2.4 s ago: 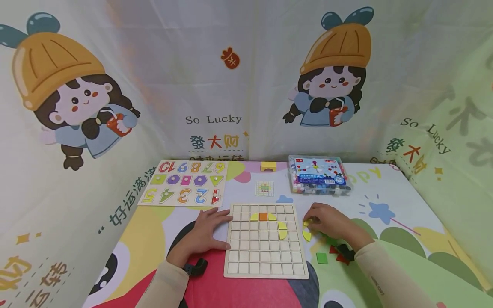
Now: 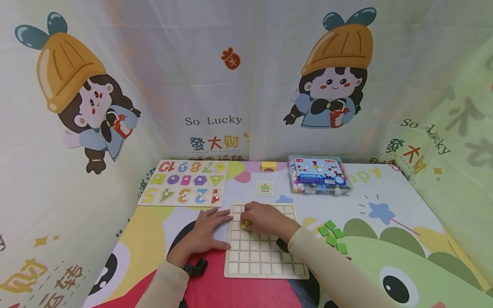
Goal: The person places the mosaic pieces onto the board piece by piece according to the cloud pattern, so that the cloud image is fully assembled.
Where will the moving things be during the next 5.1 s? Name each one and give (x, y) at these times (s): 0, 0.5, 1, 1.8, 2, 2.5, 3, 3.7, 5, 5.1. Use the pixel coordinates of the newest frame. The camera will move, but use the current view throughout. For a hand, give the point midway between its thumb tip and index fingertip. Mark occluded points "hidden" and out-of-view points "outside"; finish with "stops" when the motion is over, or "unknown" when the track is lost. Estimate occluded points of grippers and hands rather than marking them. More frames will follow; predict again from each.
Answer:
yellow quarter-circle tile: (307, 236) (307, 236) (307, 236) (307, 236) (307, 236) (307, 236) (308, 236) (308, 235) (287, 231) (280, 229)
right hand: (242, 230) (243, 231) (243, 232) (278, 227) (293, 230) (312, 239) (307, 242) (308, 241) (288, 236) (280, 235)

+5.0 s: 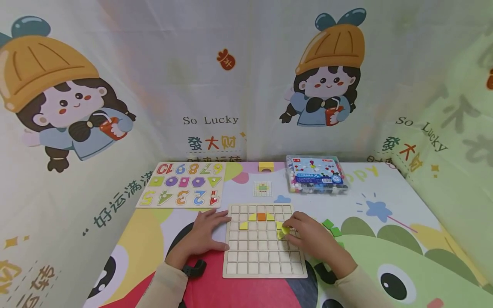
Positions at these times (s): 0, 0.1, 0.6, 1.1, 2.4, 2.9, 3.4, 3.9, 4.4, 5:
yellow quarter-circle tile: (284, 230) (277, 228) (248, 230) (243, 233) stops
right hand: (285, 235) (278, 234) (247, 236) (243, 238) (244, 240) (273, 234) (319, 235) (337, 243) (341, 249) (340, 249)

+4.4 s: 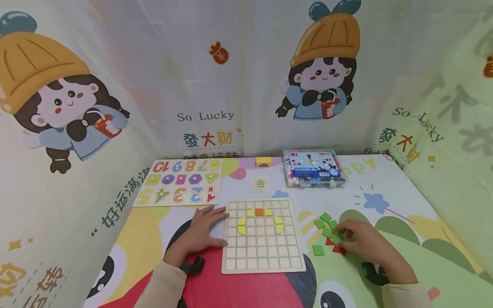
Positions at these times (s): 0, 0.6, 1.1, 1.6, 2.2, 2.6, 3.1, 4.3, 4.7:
green square tile: (336, 239) (336, 237) (336, 237) (331, 233) (285, 221) (258, 220) (249, 221) stops
right hand: (338, 243) (338, 242) (337, 242) (331, 235) (285, 225) (257, 224) (248, 226) (249, 226) (258, 223)

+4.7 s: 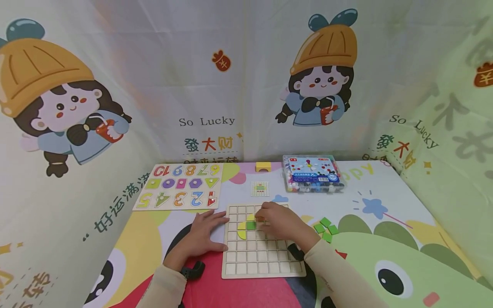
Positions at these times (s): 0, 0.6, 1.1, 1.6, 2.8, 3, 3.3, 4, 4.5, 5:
green square tile: (333, 229) (333, 229) (333, 229) (333, 229) (336, 228) (337, 229) (337, 229) (302, 223) (269, 218) (259, 222)
right hand: (258, 227) (311, 229) (332, 232) (334, 236) (338, 234) (338, 233) (338, 233) (303, 227) (269, 222) (257, 226)

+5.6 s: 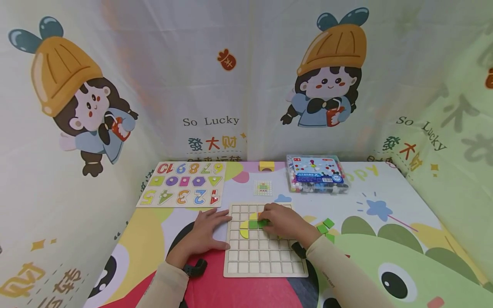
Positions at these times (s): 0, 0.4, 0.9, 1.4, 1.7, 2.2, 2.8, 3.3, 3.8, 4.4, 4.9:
green square tile: (329, 238) (329, 238) (329, 238) (329, 238) (329, 238) (330, 237) (329, 238) (332, 237) (329, 235) (310, 227) (281, 224)
right hand: (261, 228) (262, 229) (278, 228) (320, 235) (330, 238) (333, 242) (331, 243) (333, 242) (331, 239) (311, 230) (282, 227)

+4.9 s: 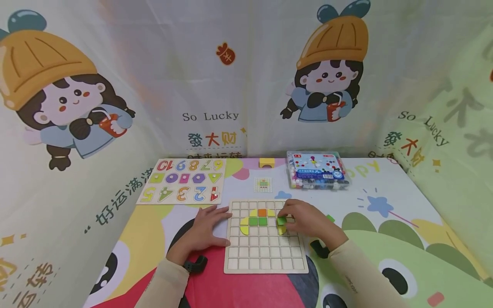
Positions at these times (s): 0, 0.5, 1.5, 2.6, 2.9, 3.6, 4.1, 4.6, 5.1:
right hand: (282, 224) (273, 224) (272, 226) (330, 235) (331, 237) (333, 228) (330, 225) (330, 227) (334, 226)

